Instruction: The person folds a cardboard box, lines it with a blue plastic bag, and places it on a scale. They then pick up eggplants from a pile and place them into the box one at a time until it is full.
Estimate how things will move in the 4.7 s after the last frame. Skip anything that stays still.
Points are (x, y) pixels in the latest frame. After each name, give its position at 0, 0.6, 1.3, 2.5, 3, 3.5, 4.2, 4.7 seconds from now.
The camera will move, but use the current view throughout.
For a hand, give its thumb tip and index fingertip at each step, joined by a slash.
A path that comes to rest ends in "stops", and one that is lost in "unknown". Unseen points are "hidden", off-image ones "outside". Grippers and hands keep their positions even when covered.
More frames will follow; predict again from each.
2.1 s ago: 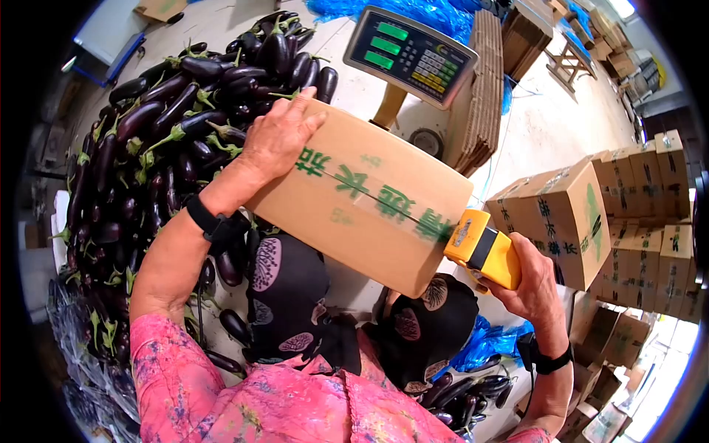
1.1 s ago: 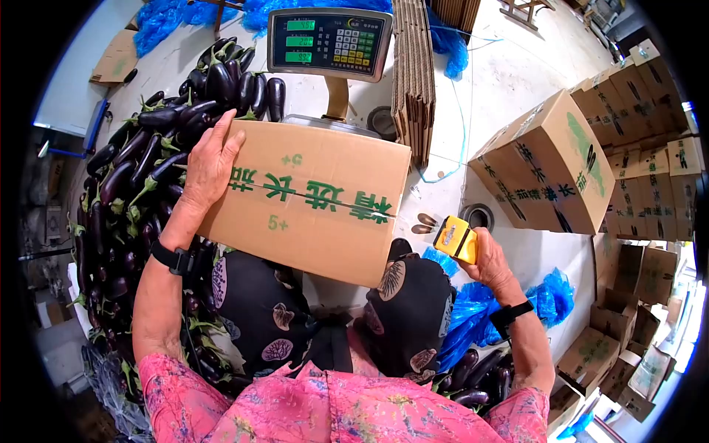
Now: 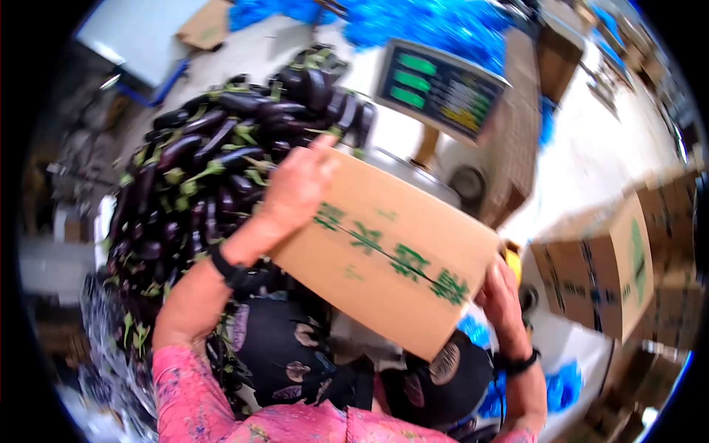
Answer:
cardboard box with green print: (382, 249) (330, 224) (153, 305) (343, 264) (357, 296) (350, 304) stops
blue plastic bag: hidden hidden hidden hidden hidden (466, 359) (486, 368) outside
left hand: (329, 164)/(330, 142) (290, 149)/(282, 127) (218, 161)/(250, 160) (306, 215)/(325, 213) (317, 236)/(335, 243) (275, 256)/(279, 251) (256, 220)/(262, 211) (496, 433)/(590, 360)
right hand: (482, 264)/(470, 263) (441, 270)/(439, 258) (327, 378)/(306, 353) (473, 241)/(458, 242) (474, 273)/(480, 272) (487, 374)/(490, 373) (488, 371)/(489, 369) (577, 442)/(584, 419)

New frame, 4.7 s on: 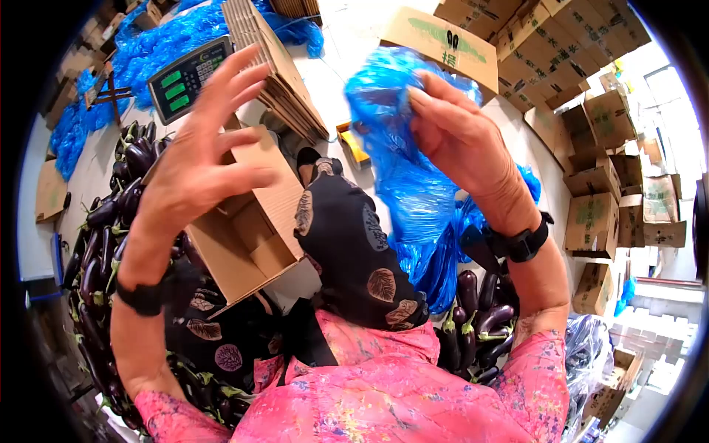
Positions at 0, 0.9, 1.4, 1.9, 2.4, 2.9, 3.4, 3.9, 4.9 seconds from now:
blue plastic bag: (401, 150) (106, 223) (114, 255) (143, 237) (236, 272) (275, 266) (258, 253) (187, 245) (183, 254)
left hand: (275, 160)/(261, 57) (63, 288)/(69, 281) (83, 296)/(76, 280) (137, 266)/(132, 250) (244, 328)/(248, 317) (252, 334)/(259, 322) (258, 220)/(248, 197) (153, 216)/(161, 206) (150, 254)/(156, 254)
right hand: (420, 102)/(389, 86) (240, 174)/(223, 161) (194, 246)/(199, 231) (167, 198)/(172, 189) (225, 151)/(232, 144) (326, 172)/(322, 163) (189, 193)/(208, 166) (179, 191)/(182, 171) (225, 122)/(223, 132)

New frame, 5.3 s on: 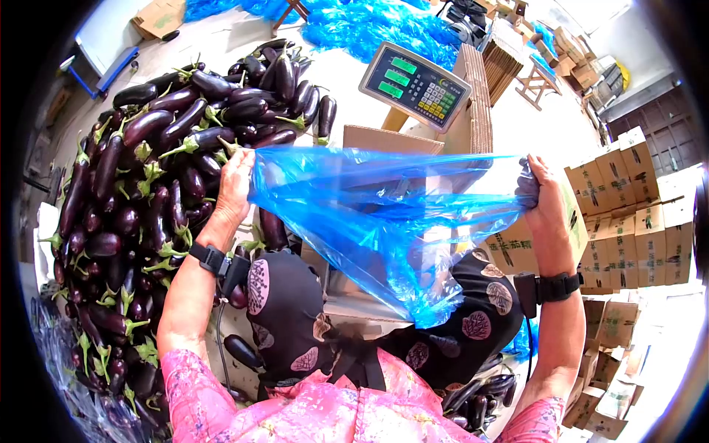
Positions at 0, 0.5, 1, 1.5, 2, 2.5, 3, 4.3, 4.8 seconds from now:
blue plastic bag: (388, 216) (363, 171) (360, 164) (359, 148) (369, 164) (386, 168) (396, 173) (385, 199) (378, 244)
left hand: (251, 152)/(257, 158) (257, 130)/(262, 134) (257, 133)/(263, 135) (250, 122)/(255, 123) (263, 202)/(263, 198) (339, 199)/(346, 159) (358, 193)/(370, 159) (330, 246)/(327, 236) (283, 330)/(284, 318)
right hand: (531, 156)/(526, 157) (462, 105)/(466, 111) (428, 82)/(433, 87) (456, 85)/(458, 88) (449, 116)/(447, 111) (430, 207)/(432, 201) (445, 238)/(453, 222) (440, 284)/(440, 276) (415, 367)/(410, 359)

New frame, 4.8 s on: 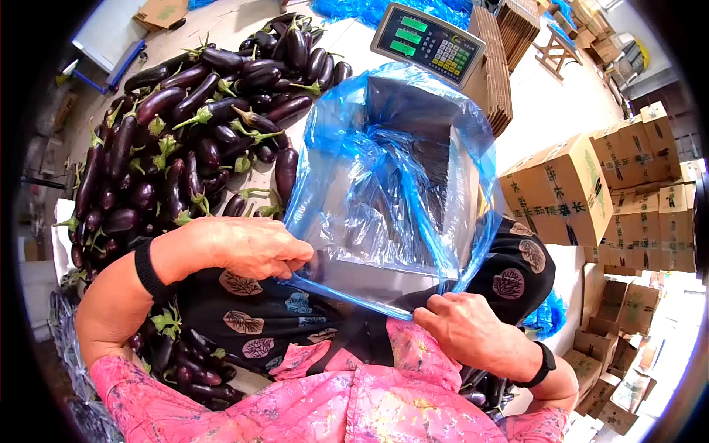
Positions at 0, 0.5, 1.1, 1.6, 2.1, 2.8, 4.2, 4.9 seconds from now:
blue plastic bag: (390, 188) (394, 186) (383, 192) (386, 188) (398, 197) (445, 172) (421, 185) (396, 172)
large plump purple eggplant: (287, 174) (287, 174) (287, 174) (287, 174) (287, 174) (287, 174) (236, 181) (212, 124)
left hand: (289, 281)/(290, 269) (288, 232)/(289, 222) (304, 237)/(307, 236) (305, 232)/(312, 226) (310, 231)/(318, 229) (260, 275)/(261, 274) (221, 196)/(259, 188) (231, 172)/(194, 139)
right hand: (431, 328)/(426, 318) (419, 300)/(417, 293) (409, 303)/(403, 284) (456, 268)/(463, 277) (401, 214)/(398, 212) (420, 207)/(417, 197) (388, 181)/(388, 175) (276, 161)/(278, 144)

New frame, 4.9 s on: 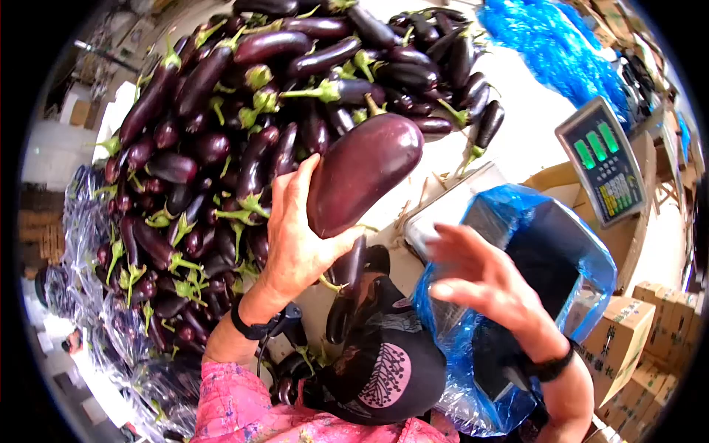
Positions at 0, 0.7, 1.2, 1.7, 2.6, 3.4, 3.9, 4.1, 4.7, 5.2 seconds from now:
large plump purple eggplant: (366, 172) (367, 194) (378, 197) (438, 166) (428, 168) stops
long slender eggplant: (388, 132) (388, 132) (388, 132) (388, 132) (384, 119) (376, 187) (373, 216) (364, 189) stops
slim eggplant with scarred tip: (284, 150) (284, 150) (284, 150) (284, 150) (284, 150) (284, 150) (284, 150) (284, 150) (289, 149) (260, 215)
left hand: (354, 228)/(316, 155) (367, 260)/(319, 181) (370, 232)/(364, 194) (428, 191)/(420, 160) (367, 141)/(356, 112) (351, 231)/(348, 186) (357, 239)/(358, 223) (350, 214)/(346, 200) (294, 177)/(273, 153) (252, 241)/(228, 209)
right hand: (435, 285)/(435, 234) (370, 224)/(353, 188) (420, 269)/(417, 259) (461, 282)/(460, 279) (461, 266)/(459, 266) (461, 272)/(460, 271) (461, 273)/(460, 271) (458, 272)/(457, 270) stops

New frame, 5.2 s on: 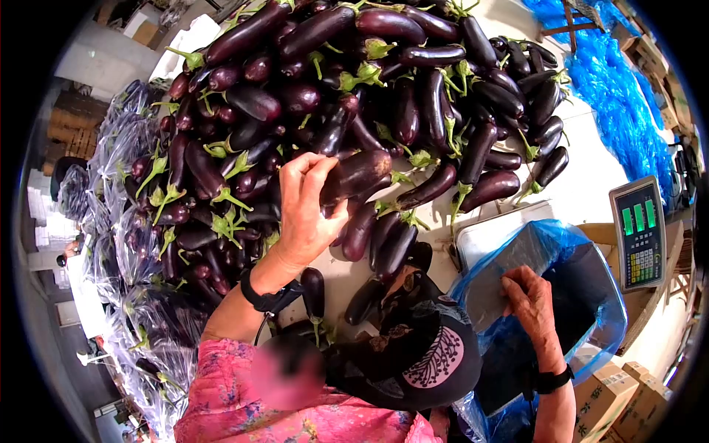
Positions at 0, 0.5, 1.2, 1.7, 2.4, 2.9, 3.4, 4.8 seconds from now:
slim eggplant with scarred tip: (354, 175) (308, 242) hidden hidden hidden hidden hidden hidden
dark eggplant with long green stem: (314, 293) (314, 293) (318, 284) (383, 223) (540, 315) hidden hidden hidden
left hand: (336, 197)/(333, 158) (299, 266)/(294, 231) (326, 290)/(316, 275) (359, 193)/(402, 186) (358, 291)/(356, 273) (344, 297)/(341, 270) (350, 245)/(354, 251) (367, 257)/(366, 241)
right hand: (508, 281)/(505, 283) (508, 281)/(505, 283) (505, 281)/(503, 285) (520, 282)/(518, 253) (541, 303)/(542, 298) (522, 288)/(525, 281) (516, 286)/(528, 276) (542, 296)/(539, 299)

